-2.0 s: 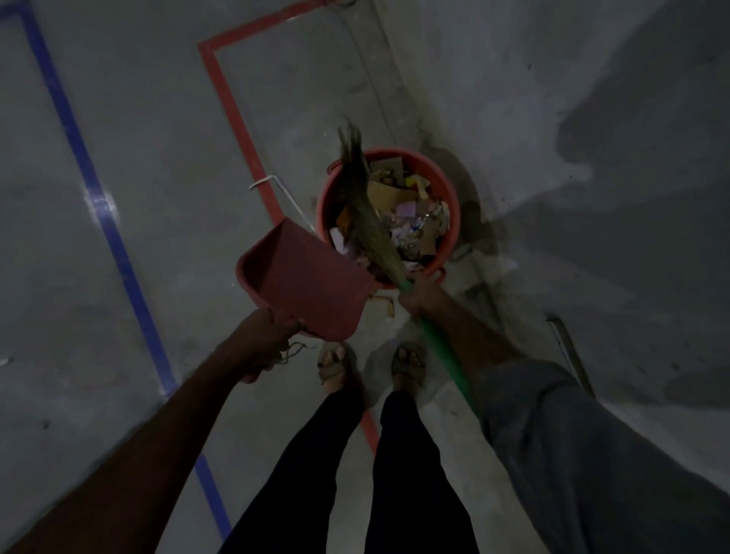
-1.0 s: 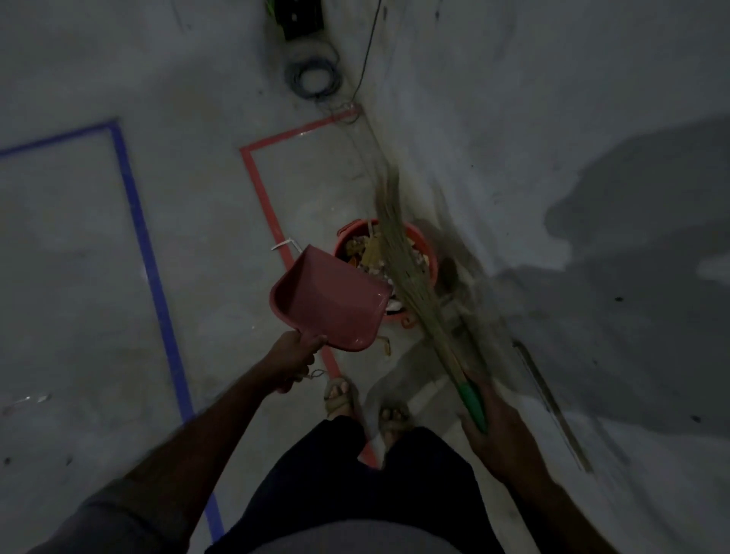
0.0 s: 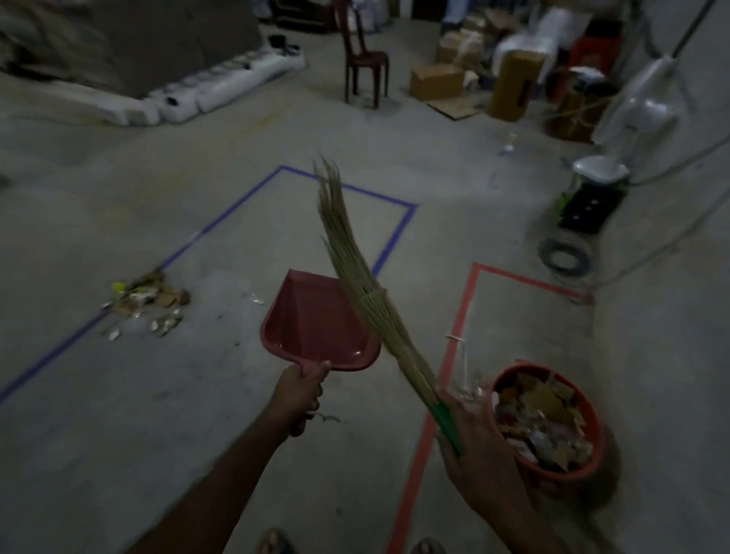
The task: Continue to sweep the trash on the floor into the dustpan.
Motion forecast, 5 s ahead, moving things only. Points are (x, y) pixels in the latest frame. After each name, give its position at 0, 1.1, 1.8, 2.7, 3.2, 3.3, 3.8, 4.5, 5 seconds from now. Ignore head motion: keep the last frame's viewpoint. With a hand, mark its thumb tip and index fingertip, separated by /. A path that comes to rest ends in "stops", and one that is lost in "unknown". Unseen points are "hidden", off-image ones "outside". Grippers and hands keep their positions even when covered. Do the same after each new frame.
red plastic dustpan: (319, 323) (38, 302) (156, 311) (113, 324) (53, 335) (45, 333) (31, 323) (34, 291) (23, 292)
grass broom with green handle: (396, 339) (150, 271) (248, 301) (194, 337) (147, 298) (143, 296) (101, 307) (96, 254) (108, 267)
left hand: (328, 363)/(318, 380) (59, 326)/(52, 337) (161, 327)/(158, 330) (115, 339)/(108, 344) (61, 348)/(51, 352) (53, 345)/(46, 350) (37, 334)/(30, 339) (39, 302)/(35, 302) (23, 302)/(17, 306)
right hand: (436, 443)/(441, 391) (175, 302)/(176, 278) (249, 315)/(255, 306) (195, 351)/(205, 345) (155, 313)/(159, 302) (154, 311)/(157, 299) (115, 310)/(120, 308) (112, 259)/(107, 255) (119, 266)/(116, 265)

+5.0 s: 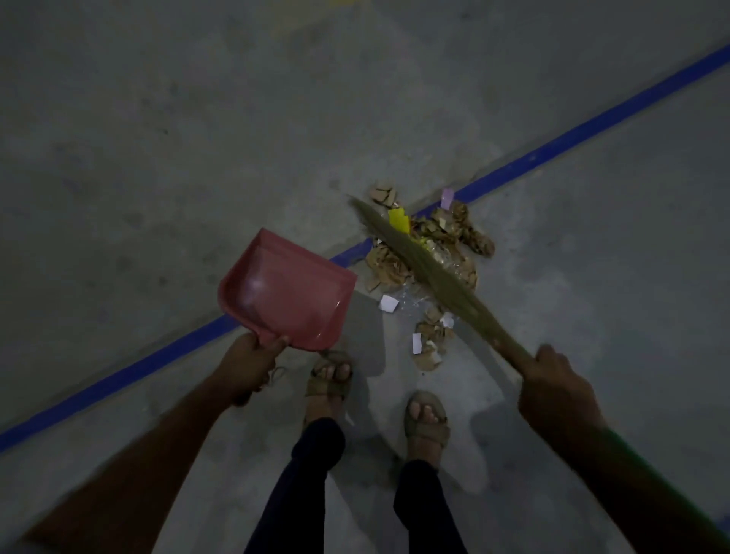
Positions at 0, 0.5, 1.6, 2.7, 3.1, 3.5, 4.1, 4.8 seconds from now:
red plastic dustpan: (286, 290) (308, 292) (388, 289) hidden hidden hidden hidden hidden
grass broom with green handle: (479, 316) (497, 330) (466, 369) hidden hidden hidden hidden hidden
pile of crumpled brown paper and yellow scraps: (428, 243) (418, 246) (389, 257) outside hidden hidden hidden hidden
left hand: (287, 335)/(278, 350) (290, 329)/(283, 331) (381, 309)/(371, 315) unknown
right hand: (529, 376)/(506, 338) (506, 417)/(522, 375) (502, 468)/(505, 423) unknown

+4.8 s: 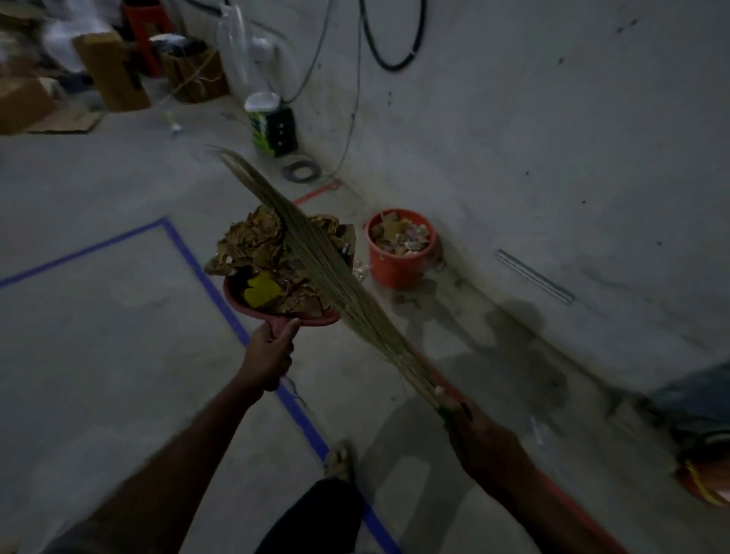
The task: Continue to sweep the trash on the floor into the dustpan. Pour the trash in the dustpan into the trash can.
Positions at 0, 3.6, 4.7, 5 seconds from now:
red plastic dustpan: (286, 278) (401, 200) (382, 200) (339, 268)
grass broom with green handle: (382, 335) (445, 196) (411, 166) (357, 223)
pile of crumpled brown paper and yellow scraps: (276, 259) (396, 233) stops
left hand: (296, 319)/(287, 340) (411, 209)/(410, 217) (403, 213)/(413, 219) (367, 277)/(381, 284)
right hand: (449, 435)/(438, 384) (470, 201)/(463, 200) (451, 178)/(432, 165) (409, 231)/(387, 208)

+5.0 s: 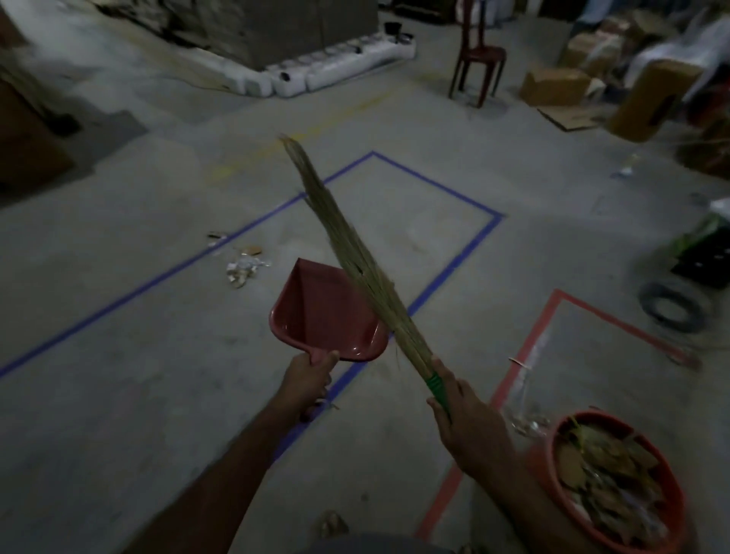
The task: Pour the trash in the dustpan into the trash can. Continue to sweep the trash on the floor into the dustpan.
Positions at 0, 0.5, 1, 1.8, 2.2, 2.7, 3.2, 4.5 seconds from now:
red plastic dustpan: (327, 313) (211, 285) (158, 213) (151, 215) (187, 243) (185, 226) (169, 221) (213, 243)
grass broom with green handle: (392, 315) (278, 266) (235, 195) (221, 222) (255, 239) (251, 224) (220, 199) (243, 245)
bunch of cardboard scraps and clear plastic: (244, 267) (244, 267) (244, 267) (244, 267) (238, 256) (227, 222) (212, 210) (216, 238)
left hand: (336, 352)/(328, 371) (223, 318)/(216, 330) (172, 239)/(165, 246) (158, 229)/(152, 231) (191, 253)/(187, 255) (191, 235)/(188, 236) (172, 231)/(167, 230) (204, 248)/(200, 252)
right hand: (429, 402)/(442, 353) (319, 332)/(318, 286) (268, 228)/(270, 206) (239, 227)/(238, 221) (273, 241)/(270, 236) (272, 223)/(268, 218) (236, 207)/(231, 200) (253, 253)/(251, 247)

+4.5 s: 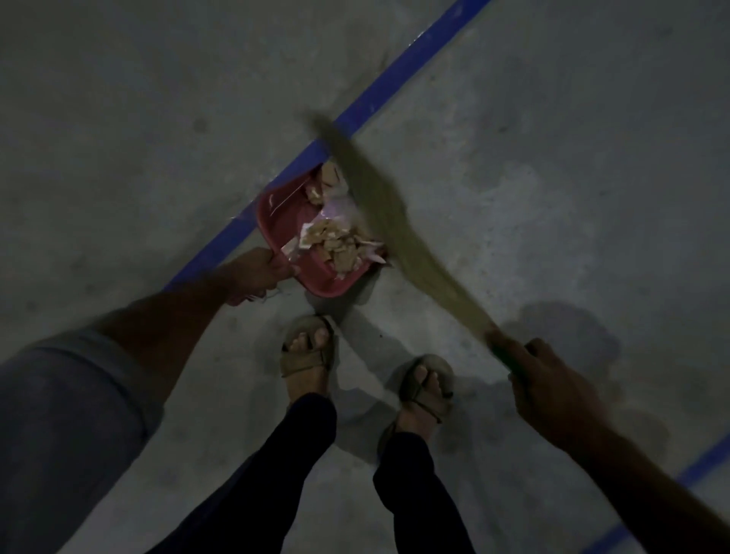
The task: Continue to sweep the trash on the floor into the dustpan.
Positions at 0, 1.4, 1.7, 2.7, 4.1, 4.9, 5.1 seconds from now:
red plastic dustpan: (319, 233) (303, 312) (322, 320) (275, 336) (279, 354) (237, 330) (233, 326)
grass broom with green handle: (443, 288) (508, 322) (456, 358) (438, 306) (463, 369) (388, 301) (370, 352)
bunch of cardboard scraps and clear plastic: (336, 238) (316, 318) (334, 321) (281, 339) (287, 352) (243, 328) (242, 323)
left hand: (300, 267)/(288, 273) (284, 357)/(276, 366) (310, 362)/(300, 374) (268, 376)/(251, 398) (277, 400)/(272, 412) (230, 372)/(221, 391) (225, 370)/(218, 383)
right hand: (514, 376)/(494, 332) (569, 436)/(568, 382) (525, 451)/(510, 403) (510, 381)/(487, 340) (543, 499)/(529, 437) (472, 377)/(441, 332) (465, 425)/(432, 384)

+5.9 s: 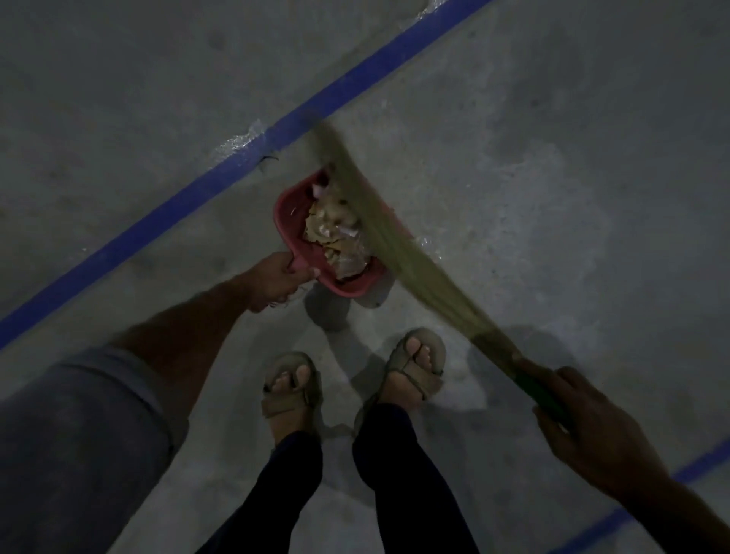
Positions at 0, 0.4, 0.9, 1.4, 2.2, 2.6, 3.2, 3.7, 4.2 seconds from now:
red plastic dustpan: (336, 233) (299, 244) (295, 277) (237, 258) (181, 236) hidden hidden hidden hidden
grass broom with green handle: (451, 300) (478, 336) (446, 358) (400, 301) (392, 418) hidden hidden hidden hidden
bunch of cardboard scraps and clear plastic: (339, 233) (310, 247) (304, 276) (243, 257) (165, 242) hidden hidden hidden hidden
left hand: (316, 270)/(311, 274) (281, 295)/(272, 305) (277, 324)/(265, 337) (237, 311)/(232, 320) (175, 332)/(146, 360) unknown
right hand: (539, 412)/(521, 355) (572, 525)/(558, 438) (509, 473)/(498, 416) (462, 415)/(455, 362) outside unknown

